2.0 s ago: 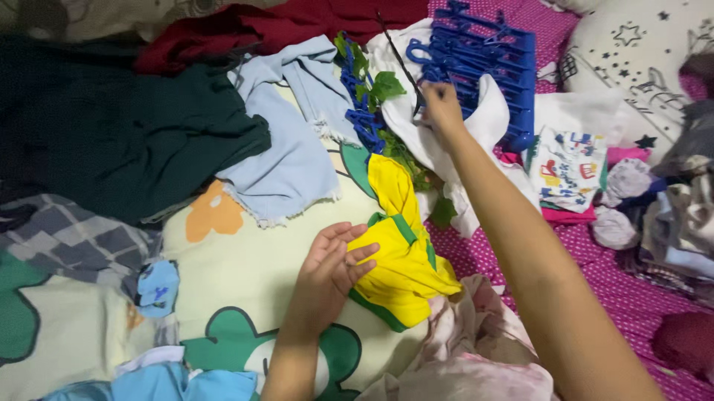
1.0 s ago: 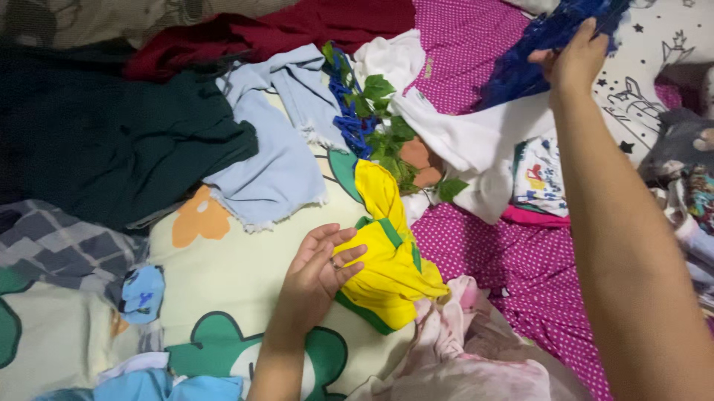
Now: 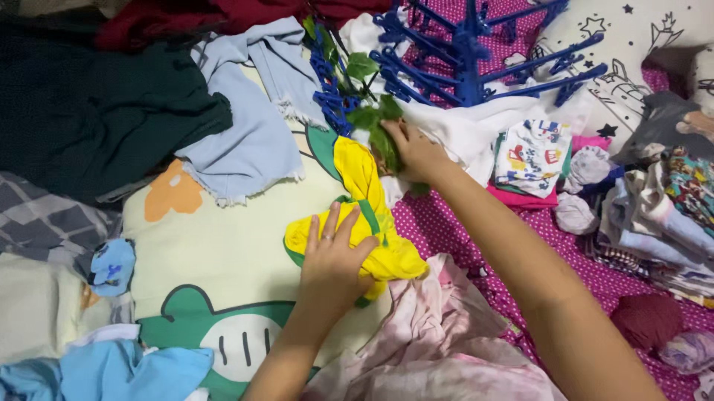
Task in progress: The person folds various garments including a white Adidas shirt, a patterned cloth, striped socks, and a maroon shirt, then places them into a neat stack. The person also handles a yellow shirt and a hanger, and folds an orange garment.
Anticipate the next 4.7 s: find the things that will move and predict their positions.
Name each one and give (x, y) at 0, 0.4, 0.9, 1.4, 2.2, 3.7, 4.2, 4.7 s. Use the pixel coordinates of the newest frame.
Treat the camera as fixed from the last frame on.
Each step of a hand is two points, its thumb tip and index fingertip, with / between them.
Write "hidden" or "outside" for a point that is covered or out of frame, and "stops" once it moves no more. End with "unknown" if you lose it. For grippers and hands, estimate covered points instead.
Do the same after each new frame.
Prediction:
yellow shirt with green trim: (363, 223) (331, 204) (208, 191) (195, 194) stops
orange shorts: (406, 131) (406, 122) (355, 150) (282, 272) (217, 346) outside hidden (272, 365)
left hand: (368, 272)/(372, 239) (276, 232)/(267, 200) (226, 219)/(167, 187) (251, 218)/(246, 198) (234, 360)/(209, 352) (266, 277)/(269, 239) (342, 370)/(319, 275) (230, 323)/(214, 291)
right hand: (393, 172)/(387, 122) (427, 118)/(427, 107) (422, 93)/(377, 89) (359, 199)/(328, 205) (335, 255)/(320, 238) (397, 203)/(397, 189) (341, 369)/(315, 322) (319, 322)/(292, 295)

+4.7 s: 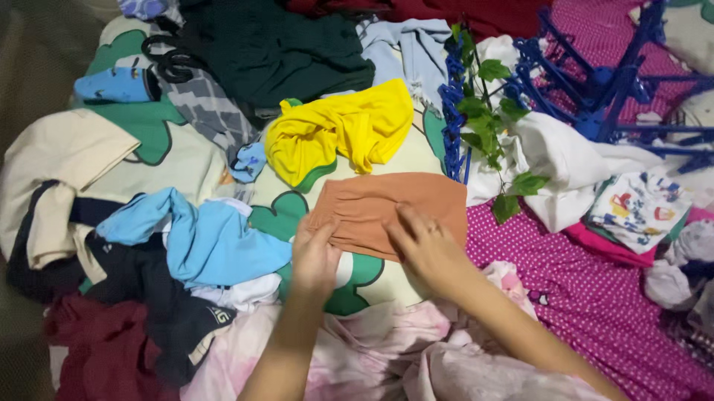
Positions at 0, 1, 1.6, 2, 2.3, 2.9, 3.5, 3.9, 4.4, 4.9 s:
orange shorts: (388, 214) (376, 224) (403, 226) (398, 233) (387, 239) (402, 242) (600, 197) (632, 201) (624, 196) (606, 205)
left hand: (335, 216)/(328, 195) (325, 211)/(320, 203) (418, 239)/(405, 205) (403, 229)/(399, 201) (376, 207)/(356, 191) (419, 220)/(441, 227) (523, 194)/(531, 203) (561, 208)/(569, 219) (571, 210)/(577, 218) (531, 202)/(531, 193)
right hand: (394, 246)/(385, 214) (427, 228)/(443, 191) (417, 261)/(419, 198) (448, 256)/(415, 211) (444, 234)/(423, 213) (485, 230)/(459, 218) (676, 213)/(645, 196) (691, 210)/(686, 198) (671, 210)/outside (554, 201)/(555, 179)

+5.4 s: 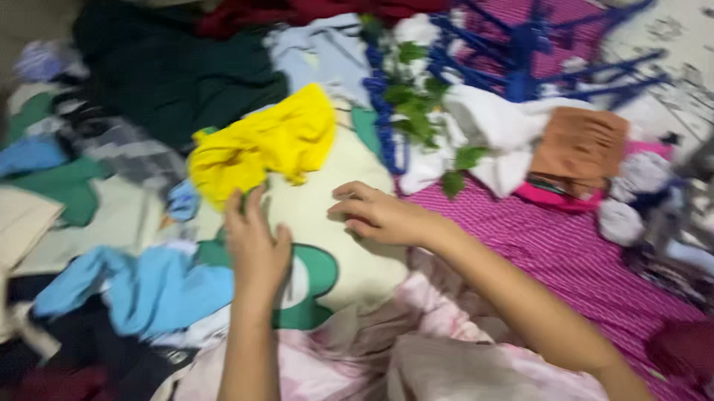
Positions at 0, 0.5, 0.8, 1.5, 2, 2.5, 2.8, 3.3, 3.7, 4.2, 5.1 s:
yellow shirt with green trim: (263, 145) (263, 145) (288, 154) (332, 195) (344, 206) (358, 175) (307, 202) stops
blue patterned sock: (183, 199) (183, 199) (183, 199) (183, 199) (183, 199) (183, 199) (183, 199) (196, 208) (242, 207) (249, 215) (260, 214)
blue patterned sock with black cuff: (30, 155) (30, 155) (30, 155) (30, 155) (30, 155) (30, 155) (30, 155) (30, 155) (30, 155) (31, 159) (268, 218)
left hand: (284, 224)/(257, 184) (235, 220)/(222, 210) (234, 224)/(226, 209) (266, 216)/(283, 206) (229, 214)/(239, 208) (284, 215)/(264, 192) (211, 209)/(151, 200) (215, 211)/(195, 210) (243, 226)/(230, 222) (47, 176)/(14, 141) (267, 234)/(231, 221)
right hand: (349, 227)/(331, 214) (299, 216)/(284, 191) (354, 159)/(356, 146) (332, 254)/(309, 198) (376, 199)/(369, 188) (344, 177)/(340, 148) (267, 226)/(253, 195) (250, 251)/(241, 208) (252, 215)/(246, 196) (244, 217)/(247, 210) (275, 227)/(261, 204)

